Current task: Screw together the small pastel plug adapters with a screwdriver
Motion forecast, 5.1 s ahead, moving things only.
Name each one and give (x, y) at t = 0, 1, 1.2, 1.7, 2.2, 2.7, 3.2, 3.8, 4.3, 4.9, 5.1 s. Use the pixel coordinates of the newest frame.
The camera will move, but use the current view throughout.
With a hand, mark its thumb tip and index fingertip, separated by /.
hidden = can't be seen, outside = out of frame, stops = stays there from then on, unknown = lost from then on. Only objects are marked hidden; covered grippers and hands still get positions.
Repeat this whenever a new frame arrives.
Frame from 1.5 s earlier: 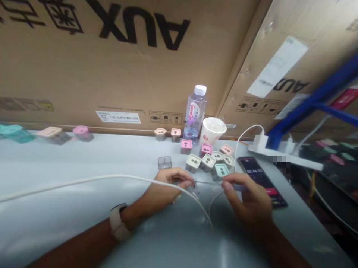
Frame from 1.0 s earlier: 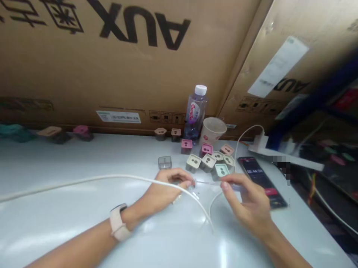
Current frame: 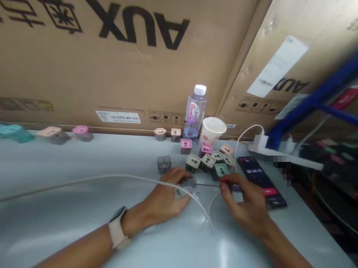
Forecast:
left hand: (189, 192)/(193, 180) (191, 191)/(195, 184) (191, 192)/(195, 186) (191, 193)/(196, 187) (190, 194)/(196, 187) (191, 194)/(196, 187) (191, 194)/(196, 187) (192, 194)/(196, 186) (192, 194)/(196, 187) (187, 192)/(195, 184) (187, 194)/(195, 184)
right hand: (224, 183)/(220, 184) (215, 188)/(210, 183) (212, 187)/(214, 188) (212, 188)/(214, 189) (214, 185)/(221, 197) (215, 189)/(210, 187) (212, 188)/(214, 187) (213, 187)/(215, 189) (211, 188)/(213, 189) (211, 188)/(214, 192) (214, 186)/(216, 188)

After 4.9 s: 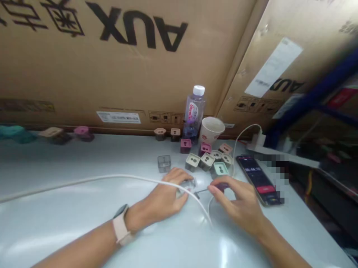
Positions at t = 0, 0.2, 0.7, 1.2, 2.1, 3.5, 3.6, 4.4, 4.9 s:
small purple-handled screwdriver: (214, 188) (214, 186) (212, 181) (211, 180) (213, 181) (216, 186) (216, 187) (218, 184) (219, 184)
left hand: (187, 190)/(194, 182) (186, 192)/(194, 182) (189, 193)/(196, 184) (189, 193)/(193, 189) (188, 192)/(193, 186) (188, 191)/(193, 188) (188, 192)/(192, 187) (192, 192)/(196, 194) (192, 192)/(194, 193)
right hand: (210, 185)/(212, 189) (213, 184)/(214, 186) (211, 179)/(212, 181) (210, 178)/(211, 181) (212, 179)/(213, 183) (217, 181)/(217, 187) (217, 181)/(218, 188) (223, 177)/(222, 185) (223, 178)/(221, 185)

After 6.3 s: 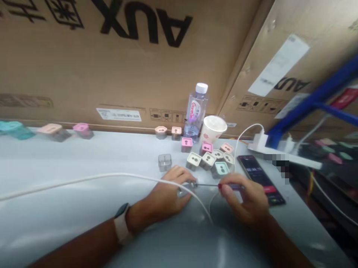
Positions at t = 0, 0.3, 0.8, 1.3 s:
small purple-handled screwdriver: (220, 186) (216, 185) (215, 187) (211, 182)
right hand: (224, 186)/(222, 188) (220, 185)/(218, 188) (215, 186)/(210, 185) (208, 186)/(207, 184)

